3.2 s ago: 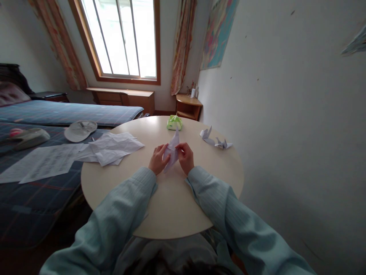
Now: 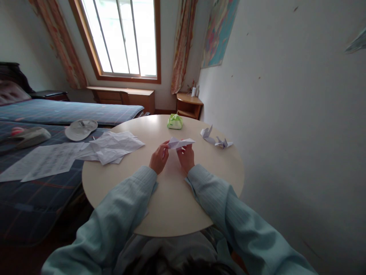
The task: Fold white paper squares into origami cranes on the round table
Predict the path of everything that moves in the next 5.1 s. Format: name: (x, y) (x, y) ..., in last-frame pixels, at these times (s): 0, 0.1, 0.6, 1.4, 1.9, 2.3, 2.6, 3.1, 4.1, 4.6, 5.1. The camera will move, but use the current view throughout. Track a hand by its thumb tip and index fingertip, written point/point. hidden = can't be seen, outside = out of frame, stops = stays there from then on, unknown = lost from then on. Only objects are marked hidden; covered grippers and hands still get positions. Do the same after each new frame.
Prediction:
creased white paper square: (178, 144) (176, 142) (171, 146) (169, 146) (168, 146) (168, 148) (169, 149) (171, 164) stops
left hand: (168, 151)/(170, 148) (167, 151)/(169, 147) (156, 151)/(164, 144) (171, 164)/(171, 154) (167, 158)/(167, 155) (162, 151)/(159, 157) (161, 148)/(160, 157) (170, 159)/(173, 154) (162, 155)/(154, 147) (160, 154)/(152, 150) (157, 152)/(156, 151)

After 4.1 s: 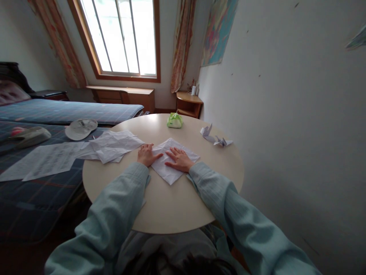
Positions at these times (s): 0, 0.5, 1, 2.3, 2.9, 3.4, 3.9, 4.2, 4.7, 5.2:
creased white paper square: (169, 163) (169, 164) (168, 161) (119, 140) (112, 144) stops
white origami crane: (223, 141) (223, 141) (223, 141) (223, 141) (223, 141) (224, 141) (225, 141) (226, 140) (203, 132) (168, 142)
left hand: (162, 153)/(154, 146) (160, 152)/(152, 149) (157, 150)/(156, 150) (113, 147)/(106, 143) (126, 144)/(115, 133) (156, 151)/(159, 149) (156, 151)/(159, 149) (156, 151)/(159, 149) (157, 151)/(160, 147) (166, 145)/(167, 144)

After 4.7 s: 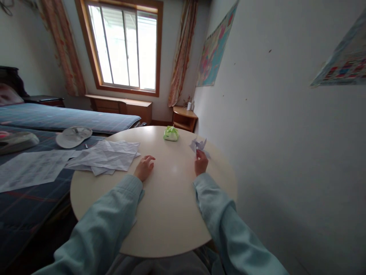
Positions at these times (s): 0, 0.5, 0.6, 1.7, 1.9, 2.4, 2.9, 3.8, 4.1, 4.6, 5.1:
white origami crane: (198, 147) (167, 156) (168, 156) (174, 155) (172, 155) (168, 154) (166, 153) (169, 161) (171, 161) stops
left hand: (153, 163)/(156, 160) (162, 158)/(163, 157) (163, 158)/(164, 159) (159, 162)/(161, 160) (162, 162)/(163, 158) (160, 162)/(161, 161) (159, 161)/(159, 159) (162, 165)/(163, 164) (163, 166)/(164, 165) (163, 163)/(165, 164) (160, 161)/(162, 163)
right hand: (197, 156)/(195, 151) (167, 163)/(165, 161) (168, 162)/(166, 160) (178, 158)/(174, 157) (178, 159)/(174, 159) (174, 159)/(172, 160) (182, 153)/(182, 151) (173, 156)/(166, 156) (176, 153)/(170, 156) (176, 157)/(174, 157) (175, 157)/(172, 157)

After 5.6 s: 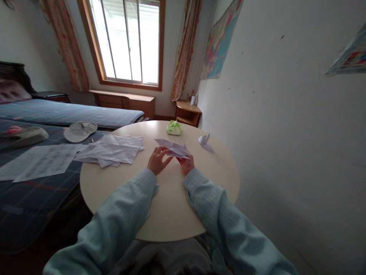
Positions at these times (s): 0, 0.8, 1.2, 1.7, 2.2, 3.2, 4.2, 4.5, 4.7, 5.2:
white origami crane: (175, 150) (169, 152) (171, 152) (169, 152) (170, 151) (171, 151) (175, 155) (176, 157) (173, 153) (165, 149)
left hand: (172, 157)/(171, 152) (165, 150)/(167, 151) (167, 152)/(168, 151) (165, 153)/(168, 151) (166, 154)/(170, 152) (165, 154)/(169, 151) (170, 156)/(171, 155) (172, 157)/(171, 157) (171, 155)/(168, 156) (166, 152)/(164, 150)
right hand: (182, 149)/(180, 146) (176, 152)/(173, 150) (180, 147)/(176, 150) (172, 152)/(172, 151) (173, 151)/(174, 146) (176, 149)/(174, 155) (178, 149)/(180, 155) (179, 148)/(179, 155) (181, 146)/(177, 153) (173, 150)/(171, 150)

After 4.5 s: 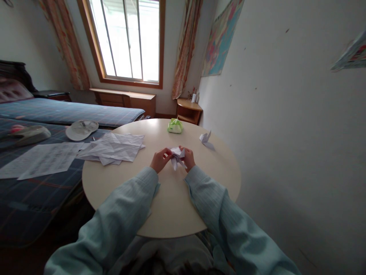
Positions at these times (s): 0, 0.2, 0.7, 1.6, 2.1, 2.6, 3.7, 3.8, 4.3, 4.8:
white origami crane: (177, 155) (174, 151) (166, 147) (175, 150) (174, 149) (167, 147) stops
left hand: (173, 155)/(172, 155) (172, 153)/(169, 154) (167, 150)/(165, 149) (171, 152)/(166, 154) (170, 153)/(166, 154) (164, 150)/(161, 150) (168, 147)/(166, 149) (166, 146)/(164, 149) (167, 148)/(165, 147) (163, 145)/(162, 146)
right hand: (180, 146)/(180, 153) (182, 144)/(178, 151) (175, 148)/(172, 148) (180, 149)/(178, 146) (178, 150)/(176, 147) (175, 150)/(175, 145) (173, 150)/(171, 148) (172, 151)/(171, 149) (172, 151)/(171, 149) (176, 149)/(176, 144)

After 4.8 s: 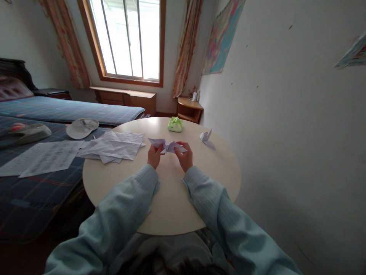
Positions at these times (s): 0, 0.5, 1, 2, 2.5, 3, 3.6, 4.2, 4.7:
white origami crane: (168, 147) (168, 147) (169, 146) (168, 146) (172, 148) (178, 147) (171, 143) (167, 140) (170, 146)
left hand: (163, 144)/(162, 144) (163, 146)/(164, 146) (163, 148)/(165, 148) (164, 145)/(161, 146) (168, 151)/(167, 148) (170, 149)/(172, 147) (167, 149)/(167, 148) (165, 148)/(165, 146) (169, 148)/(168, 147)
right hand: (176, 148)/(176, 143) (176, 146)/(175, 150) (177, 146)/(175, 149) (182, 143)/(174, 146) (176, 147)/(175, 147) (178, 148)/(178, 146) (182, 142)/(178, 145) (172, 149)/(173, 146) (175, 147)/(175, 146)

